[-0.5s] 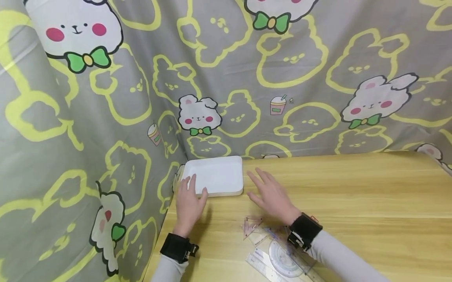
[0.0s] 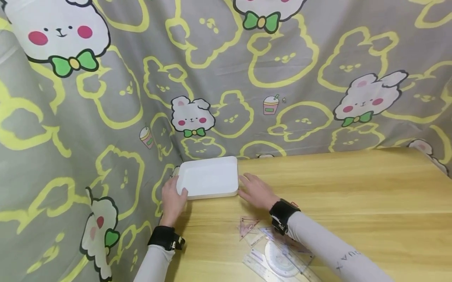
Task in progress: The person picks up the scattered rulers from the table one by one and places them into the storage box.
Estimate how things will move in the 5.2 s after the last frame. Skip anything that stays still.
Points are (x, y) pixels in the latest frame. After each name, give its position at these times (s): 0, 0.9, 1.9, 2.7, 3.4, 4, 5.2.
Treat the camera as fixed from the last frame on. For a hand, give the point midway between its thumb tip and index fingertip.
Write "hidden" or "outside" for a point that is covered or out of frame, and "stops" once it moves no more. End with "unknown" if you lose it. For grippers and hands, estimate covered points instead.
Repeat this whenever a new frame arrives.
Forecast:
white plastic storage tray: (208, 177) (211, 183) (212, 182) (216, 182) (225, 184) (234, 184) (255, 185)
left hand: (185, 183) (183, 188) (185, 188) (190, 190) (198, 191) (208, 191) (228, 191)
right hand: (244, 184) (246, 178) (246, 178) (252, 178) (263, 180) (273, 181) (295, 181)

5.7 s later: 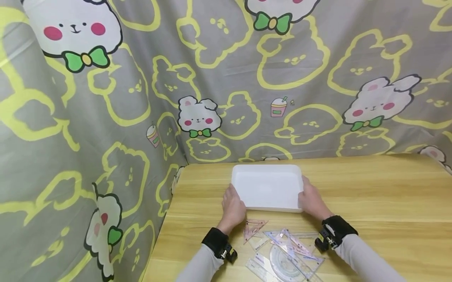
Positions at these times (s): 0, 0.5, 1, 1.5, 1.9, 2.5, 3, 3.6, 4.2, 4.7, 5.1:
small pink triangle ruler: (253, 228) (253, 228) (253, 228) (253, 228) (248, 226) (248, 226) (246, 226) (252, 224) (266, 206) (278, 191) (286, 188)
left hand: (239, 193) (246, 193) (245, 189) (255, 217) (255, 227) (254, 229) (255, 230) (256, 223) (266, 212) (280, 192) (287, 186)
right hand: (309, 184) (316, 182) (309, 179) (268, 211) (257, 224) (259, 229) (258, 227) (261, 225) (278, 213) (286, 191) (294, 187)

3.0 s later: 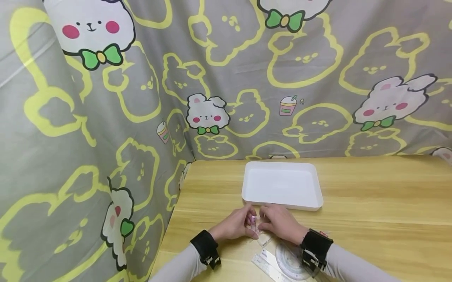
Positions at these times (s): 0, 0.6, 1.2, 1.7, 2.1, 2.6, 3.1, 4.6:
small pink triangle ruler: (254, 223) (259, 222) (273, 204) (286, 190) (294, 186) (302, 188) (305, 192) (308, 192)
left hand: (262, 227) (263, 220) (274, 210) (287, 191) (294, 185) (304, 187) (306, 192) (313, 192)
right hand: (265, 224) (269, 223) (285, 211) (294, 190) (302, 186) (309, 190) (312, 194) (315, 196)

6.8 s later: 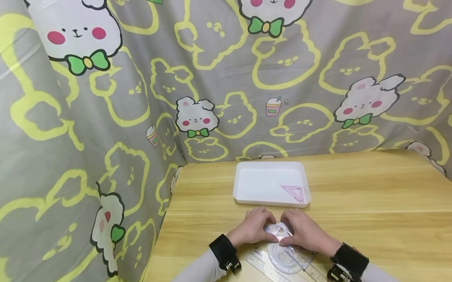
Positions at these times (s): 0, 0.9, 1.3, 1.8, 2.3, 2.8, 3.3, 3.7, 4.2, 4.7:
clear triangle ruler with blue markings: (279, 230) (279, 223) (283, 211) (284, 197) (283, 185) (281, 190) (280, 194) (281, 194) stops
left hand: (282, 234) (284, 222) (287, 209) (289, 190) (285, 178) (283, 189) (282, 195) (284, 198) stops
right hand: (285, 235) (289, 233) (294, 213) (292, 190) (294, 175) (289, 185) (287, 190) (288, 192) stops

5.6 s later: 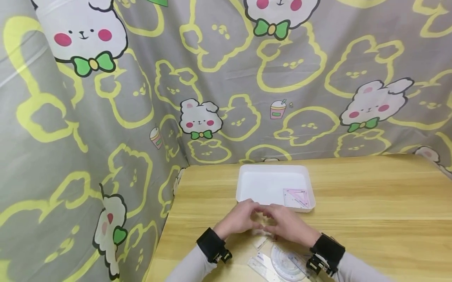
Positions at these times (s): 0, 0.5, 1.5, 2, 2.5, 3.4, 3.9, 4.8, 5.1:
small clear triangle ruler: (261, 238) (255, 236) (256, 232) (260, 224) (266, 209) (274, 195) (278, 196) stops
left hand: (270, 220) (260, 240) (261, 237) (263, 220) (266, 202) (275, 193) (279, 196) stops
right hand: (267, 222) (263, 240) (264, 241) (266, 231) (278, 210) (283, 183) (287, 189) (290, 193) (291, 193)

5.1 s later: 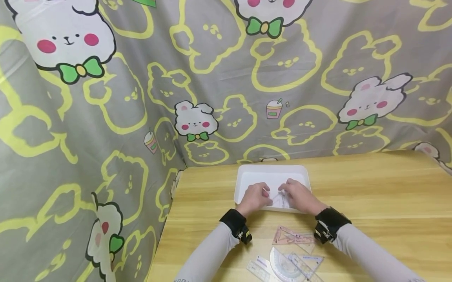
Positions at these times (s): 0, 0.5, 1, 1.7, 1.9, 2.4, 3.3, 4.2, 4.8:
long clear triangle ruler: (302, 239) (302, 239) (303, 240) (306, 241) (307, 239) (309, 240) (311, 229) (293, 206) (278, 193)
left hand: (276, 198) (283, 206) (295, 226) (309, 243) (311, 242) (313, 246) (316, 234) (287, 204) (278, 193)
right hand: (290, 194) (289, 199) (298, 221) (315, 240) (316, 242) (318, 247) (322, 225) (307, 214) (288, 200)

